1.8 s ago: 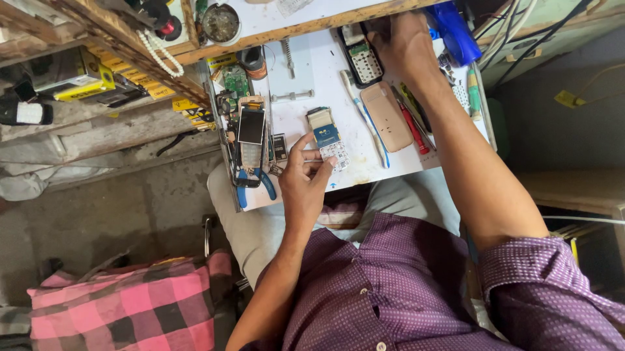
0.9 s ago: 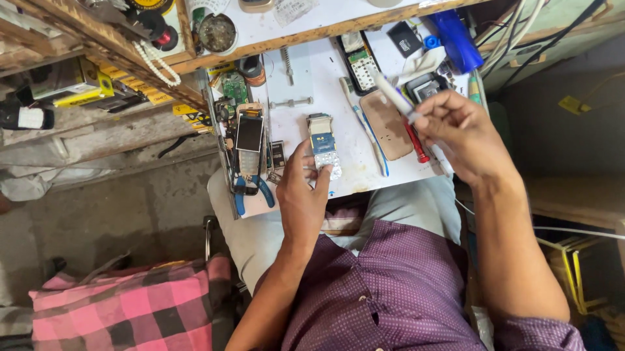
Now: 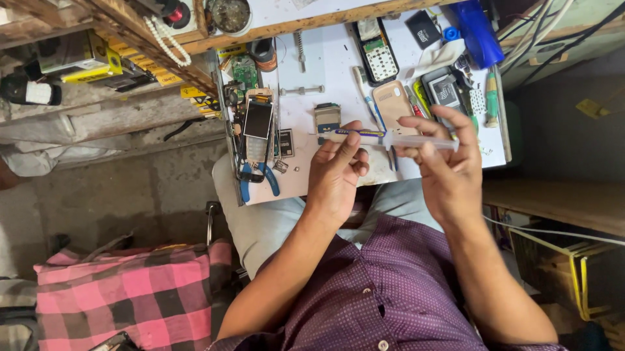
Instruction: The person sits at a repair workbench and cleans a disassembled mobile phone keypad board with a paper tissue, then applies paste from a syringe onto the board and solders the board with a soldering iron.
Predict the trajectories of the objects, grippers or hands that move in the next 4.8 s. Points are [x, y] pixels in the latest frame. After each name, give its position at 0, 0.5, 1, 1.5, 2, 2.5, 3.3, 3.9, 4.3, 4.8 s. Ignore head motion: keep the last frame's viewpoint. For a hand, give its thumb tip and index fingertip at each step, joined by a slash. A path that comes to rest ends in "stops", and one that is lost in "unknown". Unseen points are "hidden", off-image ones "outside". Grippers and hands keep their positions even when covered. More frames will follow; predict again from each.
paste syringe with blue label: [387, 139] [410, 140] [475, 114] [438, 123] [417, 121] [398, 116] [387, 119] stops
phone keypad circuit board: [328, 125] [328, 125] [330, 136] [329, 136] [318, 128] [321, 121] [318, 122] [317, 122] stops
left hand: [355, 138]/[358, 127] [379, 142]/[385, 128] [351, 161]/[316, 131] [336, 155]/[318, 137] [328, 147]/[316, 138] [331, 142]/[316, 125] [330, 141]/[312, 128] stops
right hand: [425, 147]/[434, 107] [405, 145]/[490, 117] [480, 113]/[570, 88] [435, 124]/[509, 93] [408, 130]/[484, 103] [391, 123]/[464, 105] [381, 126]/[450, 109] stops

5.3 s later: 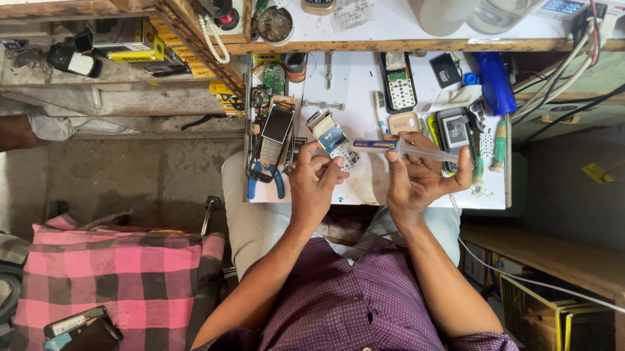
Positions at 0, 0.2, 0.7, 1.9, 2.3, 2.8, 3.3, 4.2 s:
right hand: [394, 154]/[462, 150] [396, 154]/[462, 151] [395, 154]/[462, 151] [401, 153]/[471, 155] stops

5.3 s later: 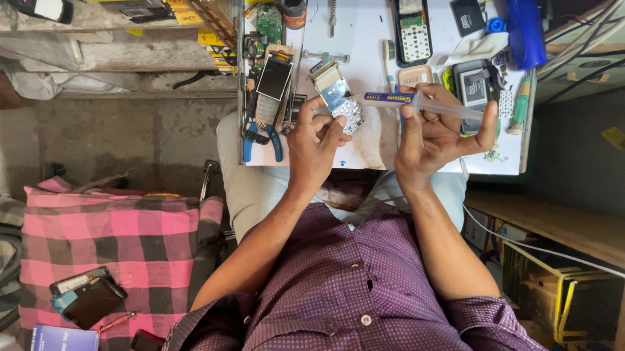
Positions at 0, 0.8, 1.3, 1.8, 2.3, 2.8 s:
paste syringe with blue label: [417, 100] [464, 93] [510, 75] [467, 32] outside outside
left hand: [343, 119]/[328, 99] [344, 118]/[335, 94] [348, 118]/[336, 90] [353, 122]/[335, 94] [355, 124]/[338, 93] [359, 129]/[334, 88]
right hand: [408, 102]/[491, 104] [451, 94]/[554, 101] [487, 82]/[609, 67] [469, 55]/[457, 28] [479, 35]/outside [474, 48]/[446, 10]

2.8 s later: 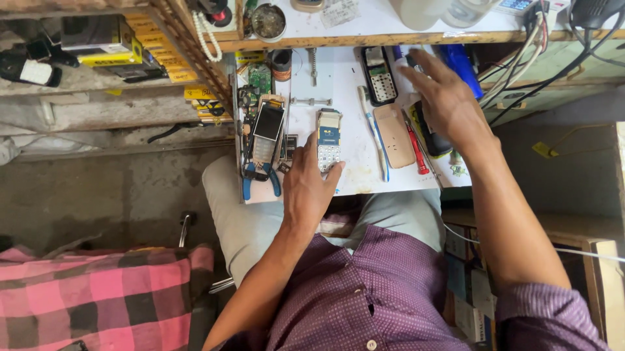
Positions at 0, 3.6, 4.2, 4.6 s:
left hand: [340, 164]/[314, 131] [349, 235]/[345, 228] [241, 176]/[230, 167] [253, 179]/[227, 162]
right hand: [424, 92]/[398, 65] [593, 71]/[582, 61] unknown

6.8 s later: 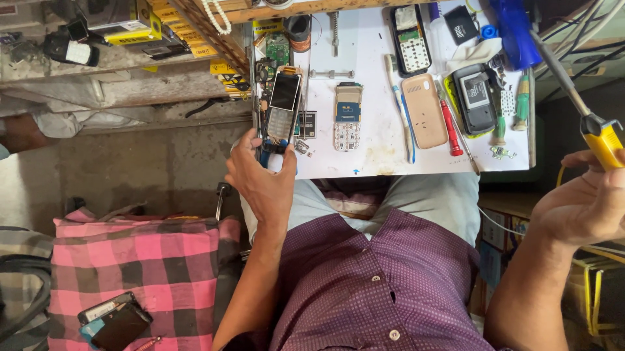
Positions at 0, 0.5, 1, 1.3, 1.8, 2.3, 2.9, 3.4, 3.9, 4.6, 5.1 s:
yellow soldering iron: [596, 130] [577, 139] [569, 145] [562, 147] [548, 151] [543, 150] [546, 153] [545, 152] [537, 152] [459, 146] [460, 146]
opened phone with screen and grey keypad: [282, 106] [284, 101] [281, 97] [278, 95] [278, 96] [284, 99] [278, 109] stops
left hand: [292, 150]/[254, 130] [299, 131]/[265, 98] [294, 121]/[256, 85] [287, 116]/[245, 79] [287, 118]/[251, 82] [298, 125]/[260, 85] [283, 44]/[281, 27] [285, 49]/[278, 21] [284, 52]/[280, 54] [293, 51]/[286, 56] [292, 28]/[286, 20]
right hand: [612, 176]/[609, 156] [602, 179]/[604, 158] [594, 179]/[595, 164] [583, 180]/[586, 167] [567, 181]/[576, 171] [564, 180]/[575, 170] [565, 182]/[571, 171] [564, 182]/[568, 169] [555, 180]/[560, 165] [466, 159]/[465, 146] [466, 158]/[466, 146]

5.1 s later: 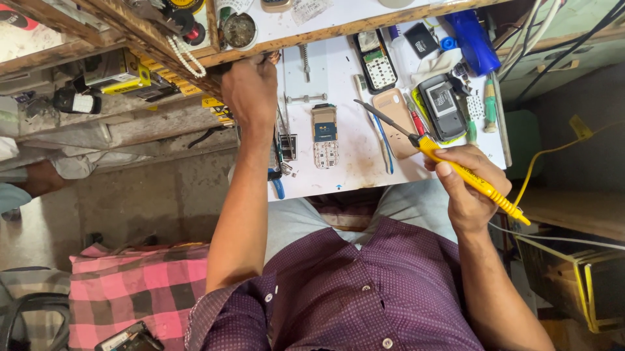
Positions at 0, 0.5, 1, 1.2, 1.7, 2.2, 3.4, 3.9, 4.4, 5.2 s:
yellow soldering iron: [434, 152] [436, 151] [448, 150] [456, 144] [468, 146] [476, 146] [396, 218] [394, 218] [385, 221] [398, 196]
thin metal file: hidden hidden hidden hidden [314, 232] [319, 217] [313, 197] stops
left hand: [268, 60]/[262, 54] [295, 52]/[296, 48] [320, 86]/[320, 67] [299, 99]/[293, 91] [306, 205]/[321, 196] [315, 232]/[320, 213] [306, 210]/[307, 202] stops
right hand: [440, 164]/[440, 152] [443, 162]/[442, 152] [454, 163]/[452, 155] [464, 159]/[465, 149] [469, 159]/[489, 150] [471, 155]/[497, 144] [374, 214]/[378, 204] [371, 215]/[377, 206] [365, 220]/[374, 214] [386, 197]/[388, 186]

